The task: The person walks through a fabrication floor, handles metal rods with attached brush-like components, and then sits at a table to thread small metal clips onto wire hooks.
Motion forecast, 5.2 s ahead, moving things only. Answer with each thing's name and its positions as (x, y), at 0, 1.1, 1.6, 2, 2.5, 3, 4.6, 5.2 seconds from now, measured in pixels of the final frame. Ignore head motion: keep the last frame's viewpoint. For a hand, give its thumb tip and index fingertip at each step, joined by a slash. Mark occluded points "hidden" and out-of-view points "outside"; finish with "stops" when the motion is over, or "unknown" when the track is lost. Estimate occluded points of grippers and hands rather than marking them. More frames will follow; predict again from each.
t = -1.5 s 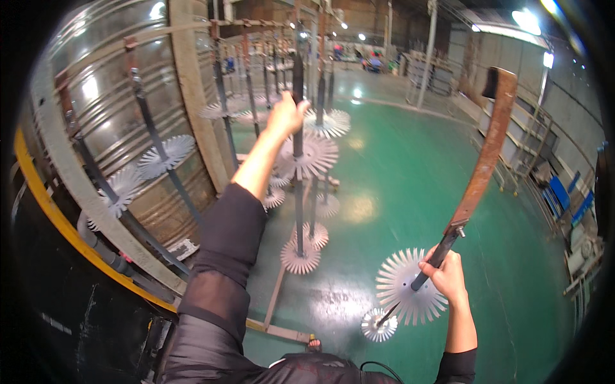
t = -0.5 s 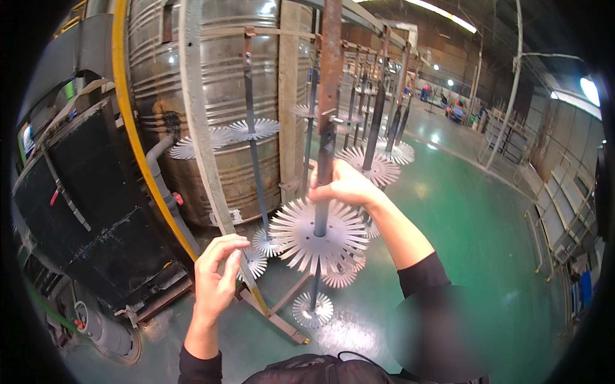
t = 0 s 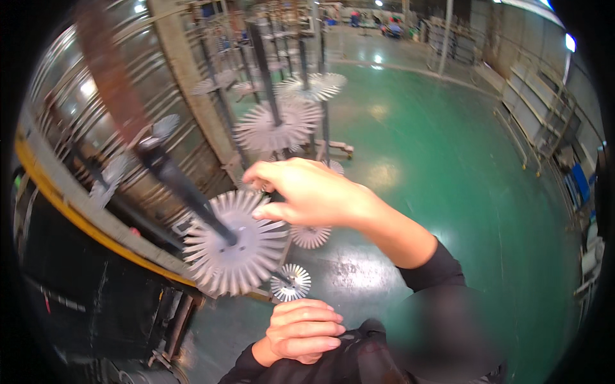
left hand: (333, 337)/(337, 337) (423, 183)/(419, 185) (453, 143)/(449, 146) (443, 121)/(441, 123) (442, 89)/(440, 91) (427, 69)/(426, 70) (458, 30)/(457, 28) (457, 30)/(455, 29)
right hand: (262, 215)/(254, 178) (500, 233)/(500, 235) (500, 154)/(500, 157) (485, 109)/(483, 110) (474, 95)/(475, 96) (458, 74)/(458, 75) (477, 46)/(478, 46) (474, 38)/(475, 38)

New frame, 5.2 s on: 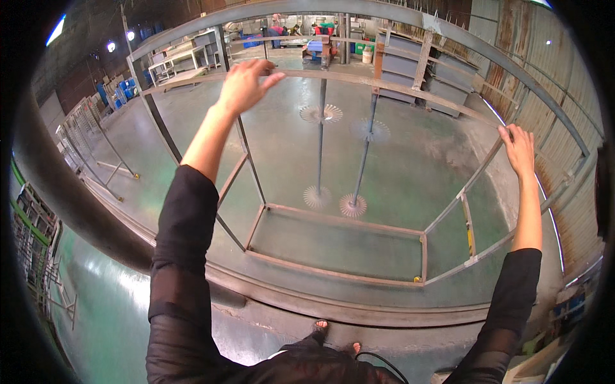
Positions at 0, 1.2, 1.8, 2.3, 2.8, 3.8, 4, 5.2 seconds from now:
hooked metal rod with blue-grey and pink spoked discs: (370, 131) (370, 131) (370, 131) (370, 131) (370, 131) (367, 139) (369, 134) (320, 188)

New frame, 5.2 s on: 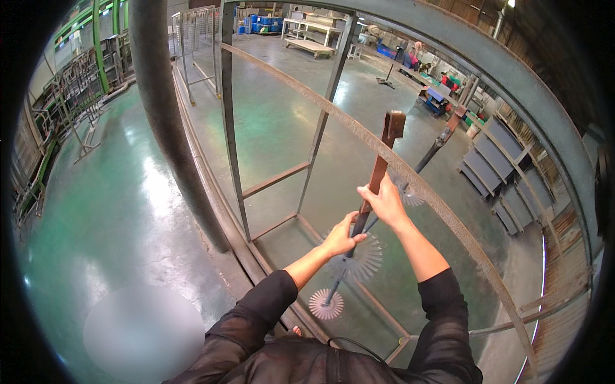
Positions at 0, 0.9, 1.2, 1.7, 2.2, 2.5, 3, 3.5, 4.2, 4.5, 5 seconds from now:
hooked metal rod with blue-grey and pink spoked discs: (352, 254) (236, 264) (204, 282) (202, 306) (187, 345) (179, 373) (142, 368) (93, 343) hidden hidden hidden
hooked metal rod with two silver spoked discs: (406, 191) (410, 186) (404, 187) (403, 195) (409, 227) (388, 242) (273, 283) (143, 246) (50, 194) (40, 191) hidden
left hand: (363, 236)/(356, 213) (254, 239)/(253, 237) (222, 267)/(225, 264) (214, 283)/(217, 283) (186, 318)/(188, 318) (176, 339)/(176, 341) (135, 347)/(137, 345) (84, 323)/(85, 322) unknown
right hand: (362, 188)/(372, 176) (422, 149)/(439, 153) (423, 152)/(437, 154) (427, 163)/(434, 168) (435, 189)/(440, 195) (414, 211)/(418, 218) (296, 258)/(292, 269) (141, 215)/(140, 229) (44, 173)/(45, 177) (35, 175)/(35, 177) unknown

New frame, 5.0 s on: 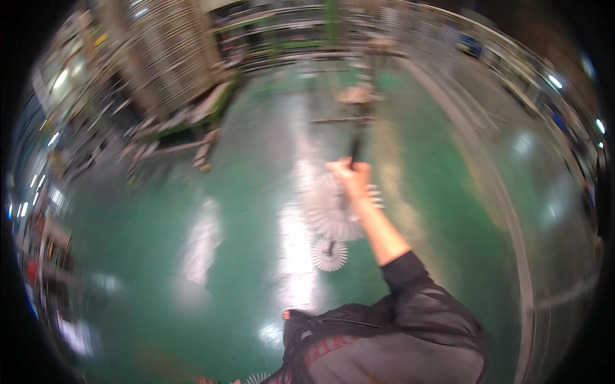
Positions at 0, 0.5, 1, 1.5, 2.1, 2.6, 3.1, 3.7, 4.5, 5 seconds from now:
hooked metal rod with blue-grey and pink spoked discs: (245, 381) (164, 326) (125, 273) (106, 207) (104, 167) (109, 148) (110, 120) (134, 86) (95, 117) (77, 135)
hooked metal rod with two silver spoked discs: (341, 205) (195, 164) (137, 128) (125, 106) (130, 94) (121, 95) (121, 95) (121, 95) (121, 95) hidden
left hand: (232, 383)/outside (150, 312)/(151, 308) (115, 263)/(115, 260) (100, 199)/(101, 197) (101, 161)/(102, 159) (110, 140)/(111, 138) (117, 115)/(121, 114) (111, 111)/(114, 108) (107, 179)/(109, 179) (86, 195)/(90, 199)
right hand: (333, 170)/(340, 178) (175, 127)/(179, 131) (122, 105)/(126, 105) (113, 85)/(116, 88) (115, 79)/(119, 81) (111, 91)/(111, 86) (107, 90)/(107, 95) (123, 53)/(127, 52) unknown

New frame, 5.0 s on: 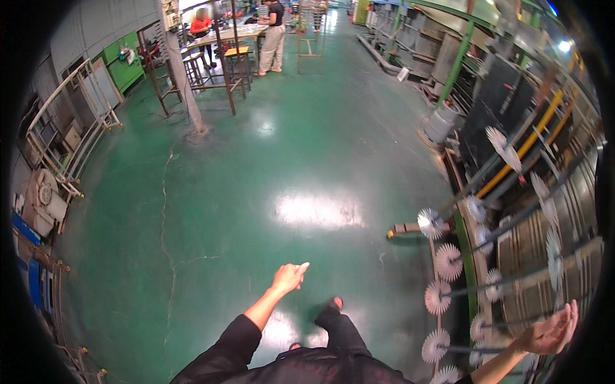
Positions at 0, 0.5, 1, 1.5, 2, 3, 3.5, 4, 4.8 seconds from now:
left hand: (308, 264)/(302, 281) (224, 263)/(227, 267) (268, 116)/(268, 123) (259, 110)/(258, 115) (260, 70)/(259, 74) (269, 35)/(269, 37) (266, 45)/(267, 45) (265, 47)/(265, 47) (259, 34)/(258, 35)
right hand: (552, 303)/(572, 301) (329, 95)/(324, 90) (371, 156)/(371, 158) (312, 70)/(313, 72) (320, 71)/(321, 73) (288, 46)/(287, 47) (291, 36)/(292, 36) (284, 40)/(283, 41) (282, 45)/(282, 46)

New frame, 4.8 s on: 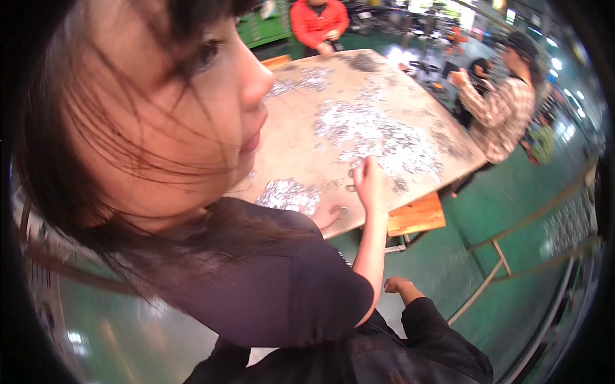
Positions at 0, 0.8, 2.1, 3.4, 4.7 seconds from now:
left hand: (338, 214)/(339, 209) (326, 318)/(323, 316) (400, 258)/(400, 257) (407, 198)/(407, 197) (414, 195)/(410, 196)
right hand: (381, 289)/(382, 287) (412, 256)/(408, 257) (460, 213)/(458, 213) (406, 174)/(404, 172) (390, 177)/(390, 178)

